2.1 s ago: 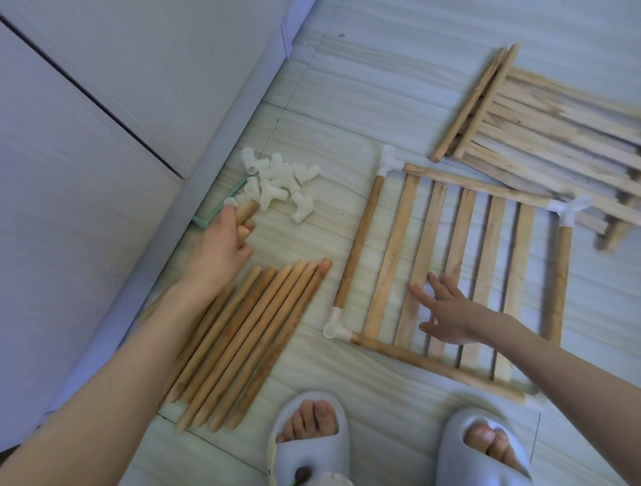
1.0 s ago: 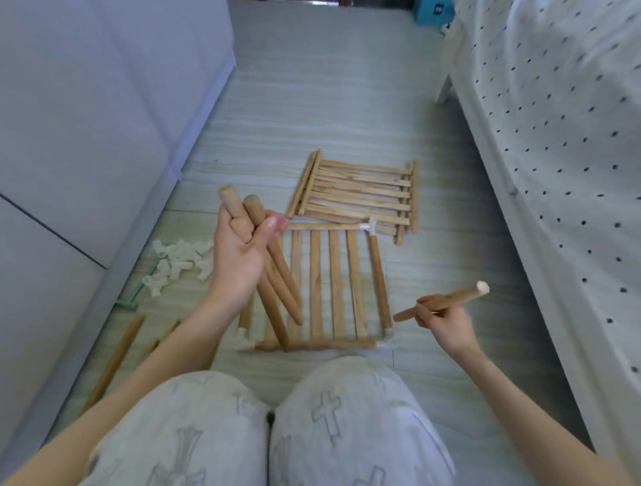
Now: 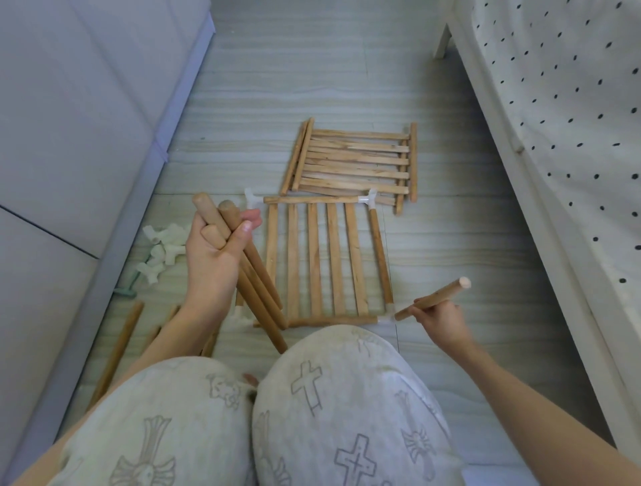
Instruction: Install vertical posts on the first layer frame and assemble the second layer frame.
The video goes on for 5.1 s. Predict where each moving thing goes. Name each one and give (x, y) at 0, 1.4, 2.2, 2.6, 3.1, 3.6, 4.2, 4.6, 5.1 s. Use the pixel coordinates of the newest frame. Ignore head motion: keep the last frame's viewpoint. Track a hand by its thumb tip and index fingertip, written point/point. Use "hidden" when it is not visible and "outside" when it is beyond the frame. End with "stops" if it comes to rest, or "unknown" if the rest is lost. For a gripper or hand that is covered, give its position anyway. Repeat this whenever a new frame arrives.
slatted wooden frame with white corner connectors: (314, 261) (314, 261) (314, 261) (314, 261) (365, 252) (393, 239) (373, 241) (350, 244) (348, 245)
round wooden rod: (433, 299) (425, 141) stops
round wooden rod: (255, 259) (214, 262) (211, 302) (225, 309) (366, 325) (454, 310) (464, 307) (467, 287) (458, 294)
round wooden rod: (243, 264) (197, 268) (149, 332) (142, 331) (172, 325) (260, 295) (278, 287) (271, 317) (271, 320)
round wooden rod: (248, 293) (198, 303) (154, 353) (149, 354) (173, 345) (244, 305) (264, 298) (254, 327) (257, 329)
left hand: (247, 224)/(240, 212) (213, 248)/(209, 229) (145, 297)/(138, 291) (139, 297)/(132, 291) (183, 290)/(178, 285) (301, 286)/(316, 269) (317, 289)/(335, 278) (307, 315)/(327, 293) (304, 319)/(325, 297)
right hand: (411, 308)/(409, 313) (230, 286)/(239, 285) (216, 315)/(221, 314) (232, 321)/(229, 325) (343, 336)/(354, 343) (428, 298)/(416, 314) (429, 299)/(420, 316) (454, 271)/(445, 292) (431, 280)/(441, 303)

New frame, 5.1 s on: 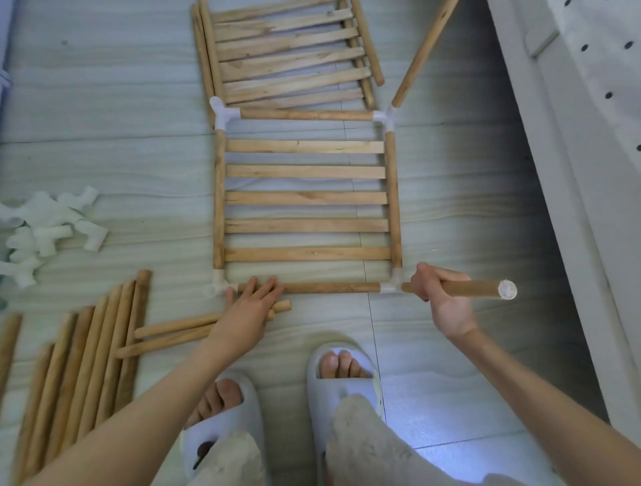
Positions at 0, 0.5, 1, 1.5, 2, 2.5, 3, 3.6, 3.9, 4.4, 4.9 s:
slatted wooden frame with white corner connectors: (306, 200) (307, 200) (307, 200) (307, 200) (307, 200) (361, 201) (356, 211) (280, 210) (251, 218) stops
round wooden rod: (460, 289) (463, 266) (323, 46) stops
round wooden rod: (210, 320) (232, 289) (212, 252) (208, 221) (183, 254) (397, 313) (409, 327) (407, 272) (417, 289) (405, 267) (409, 266)
round wooden rod: (190, 336) (223, 317) (220, 269) (128, 331) (134, 355) (206, 269) (222, 271) (200, 308) (197, 335) stops
left hand: (255, 311)/(280, 277) (266, 271)/(271, 248) (261, 203)/(260, 173) (131, 271)/(140, 242) (153, 292)/(172, 264) (288, 276)/(313, 241) (297, 287)/(316, 259) (264, 313)/(295, 276) (265, 321)/(290, 280) (259, 321)/(291, 281) (256, 320)/(292, 281)
right hand: (418, 261)/(431, 293) (410, 274)/(413, 275) (273, 304)/(270, 271) (208, 266)/(204, 258) (209, 288)/(202, 284) (351, 319)/(353, 322) (360, 334)/(356, 338) (372, 297)/(368, 291) (368, 279)/(372, 273) (368, 275)/(375, 272) (369, 271)/(372, 273)

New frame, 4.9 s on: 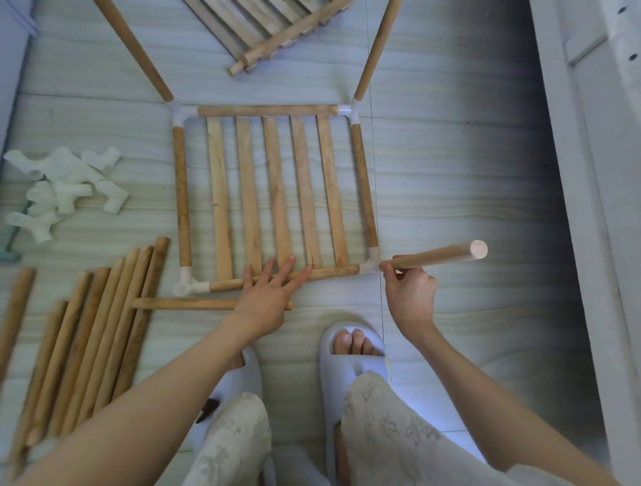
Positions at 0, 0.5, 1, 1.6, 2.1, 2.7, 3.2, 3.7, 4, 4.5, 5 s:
slatted wooden frame with white corner connectors: (277, 195) (263, 203) (246, 203) (243, 202) (243, 203) (246, 204) (291, 172) (308, 147) (312, 159) (307, 192) (301, 182)
round wooden rod: (212, 305) (147, 266) (41, 300) (116, 291) (116, 280) (125, 287) (284, 273) (284, 273) (284, 273) (284, 273) (459, 252)
left hand: (269, 297)/(308, 263) (142, 188)/(157, 189) outside/(7, 236) (138, 286)/(136, 275) (134, 277)/(130, 271) (134, 285)/(137, 280) (231, 293)/(248, 260) (243, 224)/(272, 192) (261, 248)/(286, 229) (258, 287)/(271, 262) (272, 272)/(269, 243)
right hand: (386, 260)/(388, 263) (354, 284)/(357, 308) (303, 301)/(299, 270) (301, 301)/(297, 272) (301, 305)/(296, 268) (301, 309)/(297, 266) (361, 257)/(373, 224) (329, 255)/(351, 229) (357, 268)/(373, 229) (420, 283)/(413, 259) (405, 265)/(410, 263)

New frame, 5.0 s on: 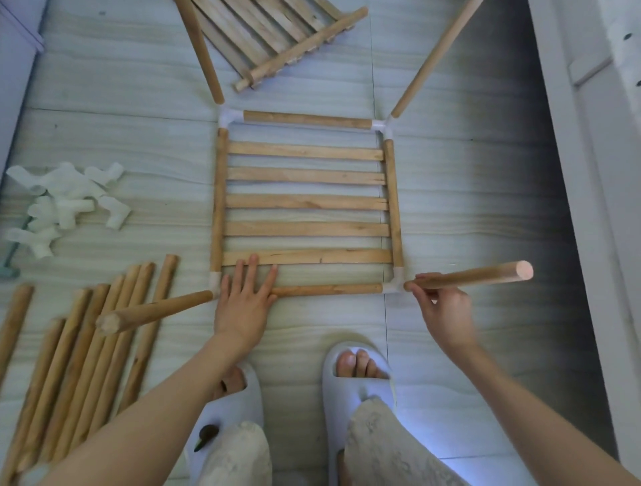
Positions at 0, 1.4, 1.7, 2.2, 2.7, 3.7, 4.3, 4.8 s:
slatted wooden frame with white corner connectors: (306, 203) (304, 201) (304, 201) (304, 201) (300, 198) stops
round wooden rod: (469, 278) (472, 273) (469, 277) (466, 281) (459, 224) (500, 303) (463, 272) (458, 255)
left hand: (274, 290)/(272, 259) (274, 286)/(275, 257) (275, 287)/(276, 257) (275, 287)/(275, 258) (276, 283)/(276, 255) (275, 282)/(276, 256) (277, 282)/(276, 254) (254, 307)/(263, 277)
right hand: (411, 285)/(415, 282) (412, 278)/(412, 277) (409, 281)/(408, 278) (408, 287)/(401, 280) (442, 280)/(441, 284) (491, 291)/(501, 298) (477, 276)/(456, 286) (410, 274)/(410, 272)

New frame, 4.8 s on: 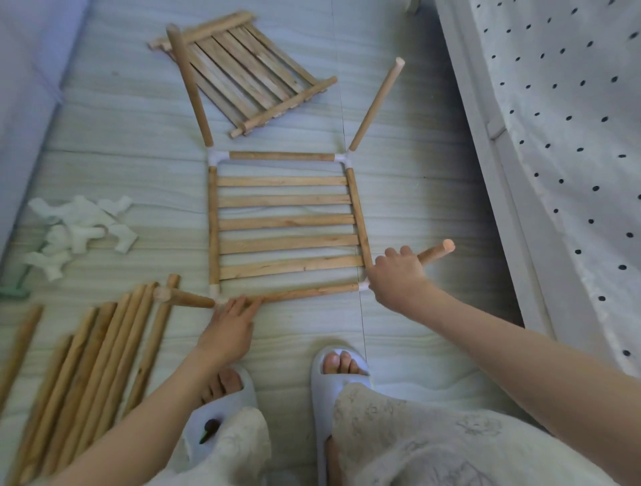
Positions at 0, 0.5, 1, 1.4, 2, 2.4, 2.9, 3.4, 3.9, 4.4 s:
round wooden rod: (186, 299) (186, 299) (186, 299) (186, 299) (186, 299) (186, 299) (186, 299) (186, 299) (186, 299) (186, 312)
white plastic corner connector: (123, 236) (123, 236) (140, 237) (154, 238) (119, 219) (149, 257) (160, 280) (177, 279) (181, 278) (176, 281)
left hand: (249, 317)/(256, 291) (157, 341)/(168, 325) (137, 239)/(126, 208) (140, 230)/(147, 217) (82, 223)/(89, 186) (110, 256)/(122, 230) (145, 291)/(137, 279) (162, 266)/(171, 274) (167, 268)/(190, 276) (176, 303)/(192, 281)
right hand: (378, 280)/(379, 279) (277, 288)/(271, 268) (243, 263)/(236, 237) (250, 264)/(249, 245) (138, 227)/(133, 192) (154, 284)/(179, 253) (182, 296)/(175, 283) (197, 298)/(187, 284) (200, 293)/(198, 283) (177, 297)/(184, 282)

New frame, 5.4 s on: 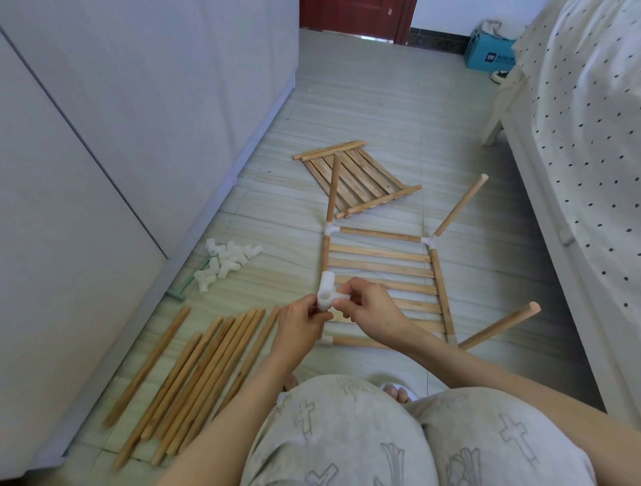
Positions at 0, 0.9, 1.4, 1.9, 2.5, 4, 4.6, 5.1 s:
round wooden rod: (319, 320) (329, 317) (332, 321) (332, 321) (332, 321) (326, 317) (331, 311) (329, 310)
white plastic corner connector: (329, 292) (350, 266) (341, 288) (340, 286) (332, 291) (332, 293) (337, 292) (339, 289)
left hand: (326, 314)/(327, 310) (322, 312)/(332, 297) (333, 277)/(340, 270) (342, 282)/(337, 280) (323, 279)/(328, 287) (330, 319)/(331, 322) (334, 311)/(338, 311) (334, 313)/(340, 308)
right hand: (331, 300)/(338, 299) (360, 276)/(357, 264) (354, 288)/(354, 273) (353, 290)/(350, 284) (344, 301)/(342, 292) (329, 299)/(324, 279) (331, 291)/(340, 287) (332, 298)/(336, 267)

